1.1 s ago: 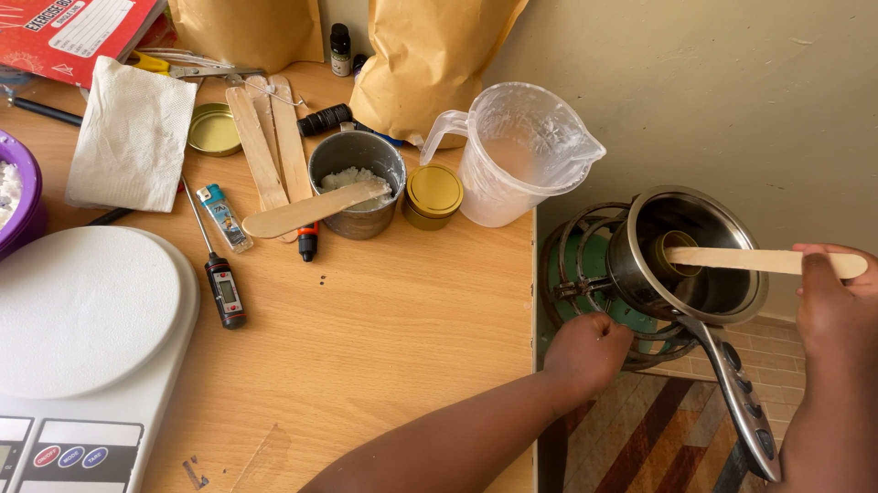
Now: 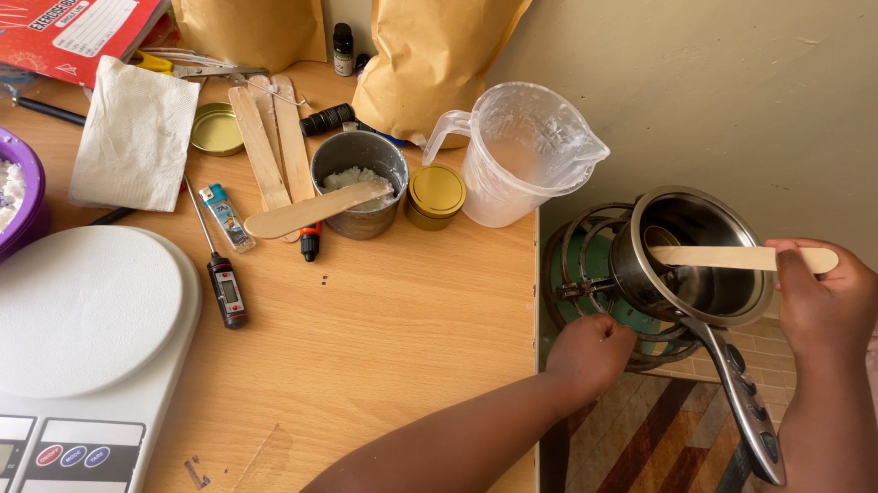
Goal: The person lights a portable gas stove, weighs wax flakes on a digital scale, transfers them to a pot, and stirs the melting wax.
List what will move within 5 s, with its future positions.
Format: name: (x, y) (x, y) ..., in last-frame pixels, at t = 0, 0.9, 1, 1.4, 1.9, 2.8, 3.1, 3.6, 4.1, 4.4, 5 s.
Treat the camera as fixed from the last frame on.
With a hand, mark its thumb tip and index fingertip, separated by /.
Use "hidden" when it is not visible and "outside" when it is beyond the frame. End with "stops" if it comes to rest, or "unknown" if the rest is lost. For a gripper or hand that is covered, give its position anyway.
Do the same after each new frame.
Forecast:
wooden stirring stick: (744, 257) (757, 271) (761, 272) (766, 268) (753, 266) (744, 257) (758, 263) (779, 291) (758, 286) (746, 272) (754, 259)
small open gold tin: (660, 248) (686, 246) (687, 246) (684, 250) (676, 249) (669, 242) (681, 247) (695, 273) (670, 267) (663, 256) (675, 244)
right hand: (790, 248)/(773, 244) (790, 271)/(780, 264) (796, 271)/(784, 264) (811, 262)/(793, 255) (795, 257)/(779, 254) (788, 250)/(771, 247) (802, 256)/(782, 253) (824, 284)/(803, 278) (806, 280)/(785, 274) (790, 263)/(772, 261) (800, 254)/(781, 250)

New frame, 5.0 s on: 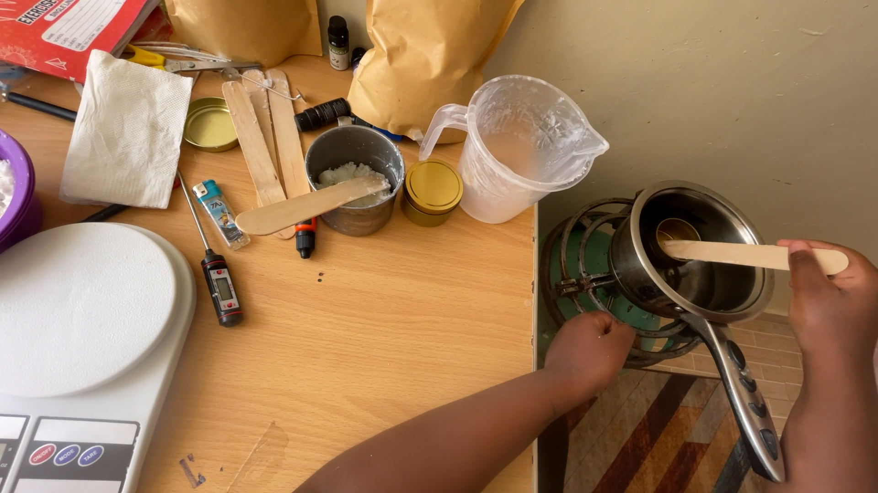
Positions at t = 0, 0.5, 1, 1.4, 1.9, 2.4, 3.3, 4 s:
wooden stirring stick: (755, 255) (774, 270) (773, 285) (750, 272) (744, 247) (762, 257) (743, 268) (759, 253)
small open gold tin: (675, 240) (694, 255) (687, 271) (663, 257) (665, 238) (684, 246) (659, 257) (680, 240)
right hand: (801, 249)/(781, 245) (820, 263)/(798, 257) (818, 276)/(796, 271) (797, 260)/(778, 256) (791, 236)/(773, 234) (808, 248)/(786, 244) (786, 256)/(769, 255) (804, 241)/(783, 238)

